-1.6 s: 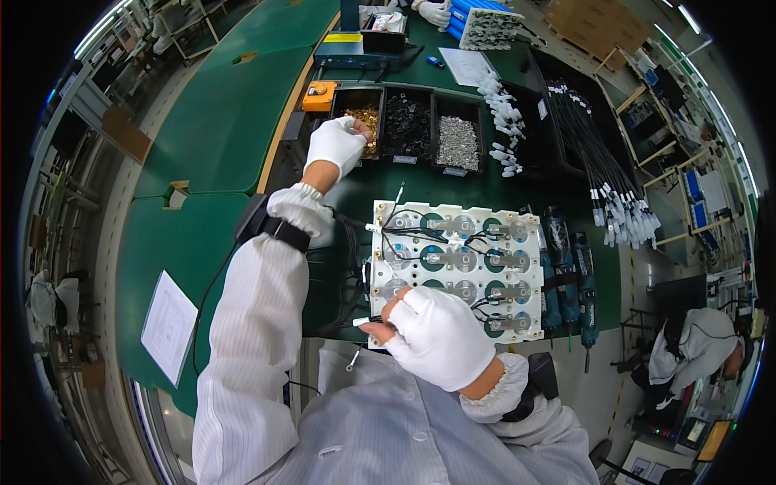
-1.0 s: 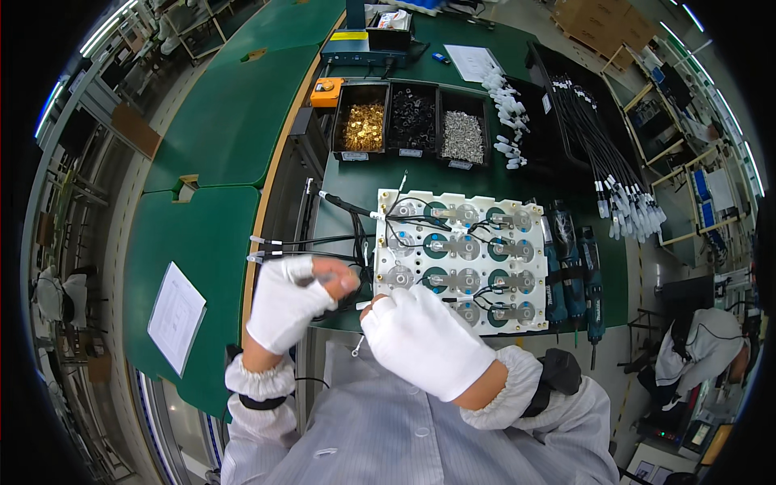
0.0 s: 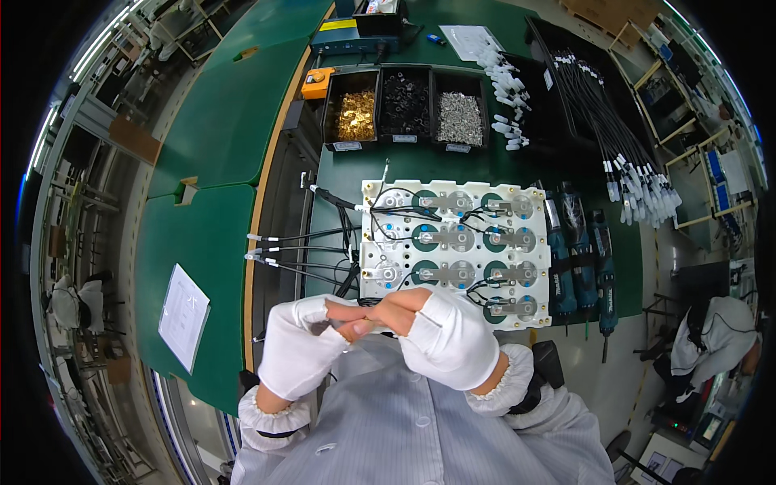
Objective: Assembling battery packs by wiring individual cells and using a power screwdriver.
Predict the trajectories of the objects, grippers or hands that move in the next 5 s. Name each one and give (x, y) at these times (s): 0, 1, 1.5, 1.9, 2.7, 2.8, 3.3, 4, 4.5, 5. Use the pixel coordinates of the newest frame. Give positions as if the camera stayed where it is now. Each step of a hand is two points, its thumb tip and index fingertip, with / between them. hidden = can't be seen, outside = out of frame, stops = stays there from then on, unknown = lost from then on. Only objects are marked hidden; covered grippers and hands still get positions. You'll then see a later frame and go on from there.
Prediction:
thick black cable with white sleeve: (358, 320) (347, 302) hidden hidden hidden hidden (313, 279) (313, 279) hidden hidden
thin black wire with ring terminal: hidden hidden (357, 339) (359, 327) (346, 299) (360, 305) hidden hidden hidden hidden
left hand: (370, 326)/(366, 318) (342, 344)/(362, 335) (364, 341)/(363, 331) (354, 327)/(360, 323) (335, 302)/(343, 290) (347, 315)/(355, 301) (376, 300)/(378, 282) (387, 248)/(382, 244) (391, 233)/(388, 228) (373, 235)/(377, 228)
right hand: (396, 324)/(377, 306) (419, 297)/(423, 283) (382, 338)/(356, 331) (387, 332)/(367, 324) (374, 327)/(361, 316) (381, 323)/(374, 312) (409, 309)/(389, 306) (384, 286)/(391, 272) (397, 260)/(399, 234) (371, 266)/(385, 233)

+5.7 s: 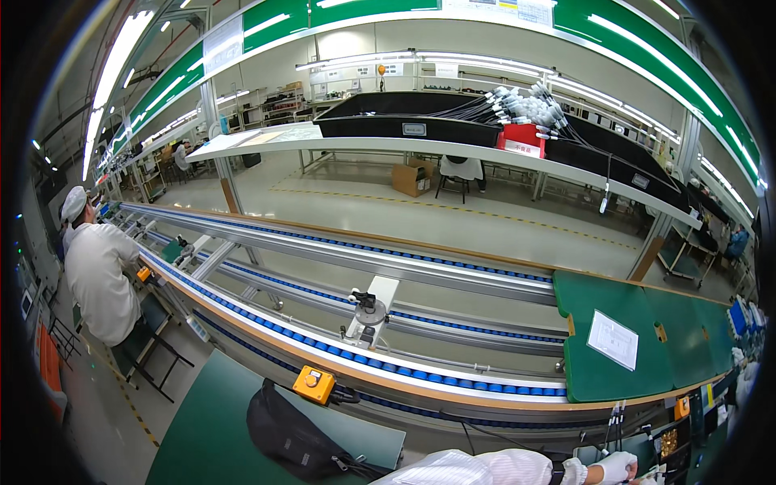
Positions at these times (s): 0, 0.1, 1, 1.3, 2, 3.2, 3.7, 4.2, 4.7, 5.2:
left hand: (628, 476)/(631, 477) (628, 476)/(630, 477) (628, 478)/(631, 479) (631, 477)/(633, 477) (631, 479)/(632, 477) outside/(636, 484) outside/(638, 484) outside (616, 475)/(612, 476) (635, 469)/(626, 472)
right hand: outside outside (642, 484)/(647, 479) (649, 483)/(657, 474) unknown

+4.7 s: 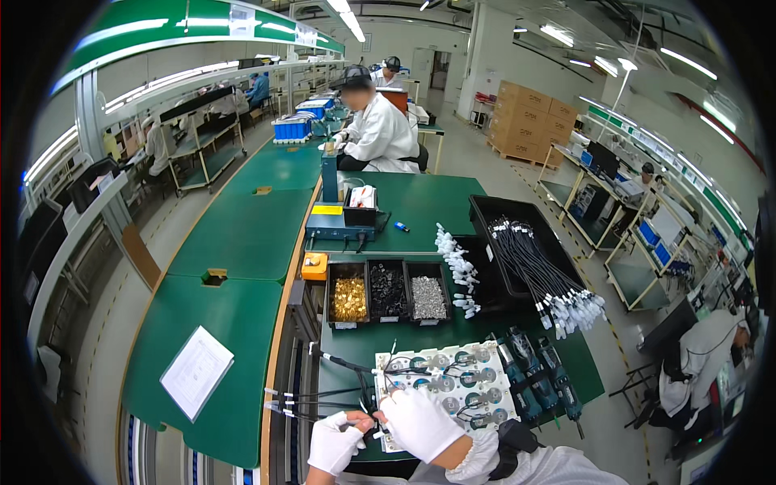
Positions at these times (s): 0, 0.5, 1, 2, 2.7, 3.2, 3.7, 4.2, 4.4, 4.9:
left hand: (369, 420)/(368, 419) (369, 412)/(369, 414) (377, 409)/(385, 410) (387, 420)/(385, 412) (387, 423)/(383, 413) (338, 316)/(336, 313) (350, 309)/(349, 309) (349, 311)/(347, 309) (347, 312)/(347, 310) (356, 310)/(354, 310)
right hand: (384, 420)/(390, 414) (388, 416)/(381, 406) (396, 412)/(390, 405) (402, 407)/(399, 399) (393, 407)/(389, 402) (390, 429)/(390, 426) (385, 423)/(384, 412) (366, 409)/(387, 405) (369, 399)/(385, 391) (380, 392)/(383, 384)

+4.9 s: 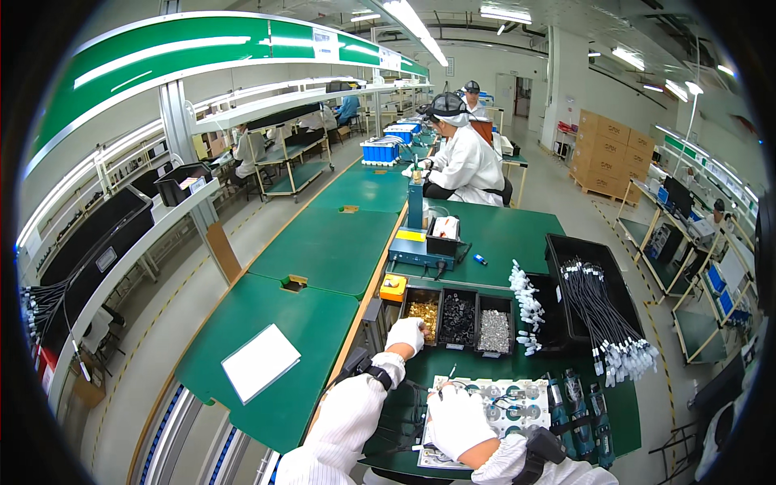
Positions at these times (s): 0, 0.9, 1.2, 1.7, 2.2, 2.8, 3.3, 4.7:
left hand: (426, 332)/(424, 332) (425, 334)/(423, 333) (421, 334)/(419, 333) (417, 331)/(414, 329) (403, 312)/(409, 313) (413, 381)/(411, 380) (423, 398)/(425, 398) (435, 411)/(443, 401)
right hand: (430, 409)/(435, 402) (432, 408)/(434, 403) (437, 411)/(434, 404) (438, 414)/(433, 406) (432, 417)/(428, 410) (430, 413)/(430, 409) (445, 404)/(433, 398) (465, 400)/(462, 395)

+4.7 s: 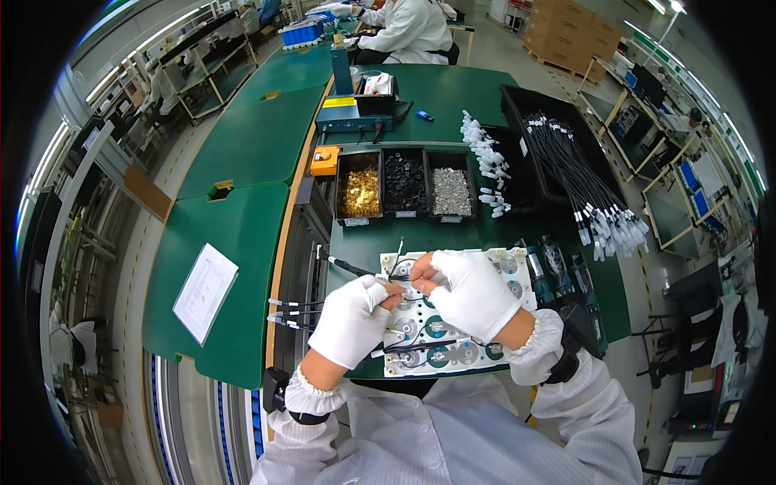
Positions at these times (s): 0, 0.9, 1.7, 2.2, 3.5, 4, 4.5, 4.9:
left hand: (393, 300)/(399, 286) (371, 297)/(379, 290) (376, 301)/(376, 292) (369, 294)/(366, 286) (370, 277)/(372, 272) (356, 289)/(361, 281) (353, 286)/(357, 278) (348, 284)/(350, 275)
right hand: (425, 282)/(421, 276) (388, 301)/(378, 295) (400, 305)/(402, 301) (395, 302)/(396, 300) (380, 298)/(382, 295) (373, 298)/(370, 288) (367, 296)/(363, 287) (356, 296)/(353, 289)

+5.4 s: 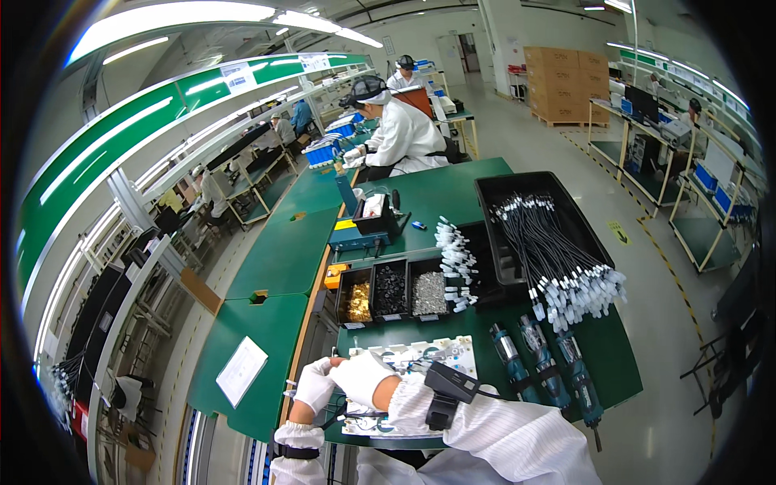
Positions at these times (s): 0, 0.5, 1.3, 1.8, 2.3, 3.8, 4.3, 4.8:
thin black wire with ring terminal: hidden hidden hidden (345, 360) (345, 361) (329, 354) (340, 361) (343, 347)
left hand: (342, 370)/(346, 364) (349, 378)/(357, 367) (357, 388)/(360, 379) (355, 360)/(355, 358) (357, 362)/(358, 360) (349, 351)/(359, 352) (360, 361)/(359, 351) (365, 362)/(364, 356)
right hand: (342, 380)/(342, 377) (353, 384)/(354, 381) (364, 367)/(367, 361) (365, 364)/(369, 360) (365, 366)/(368, 360) (352, 350)/(345, 348) (350, 350)/(353, 346) (349, 333)/(351, 330)

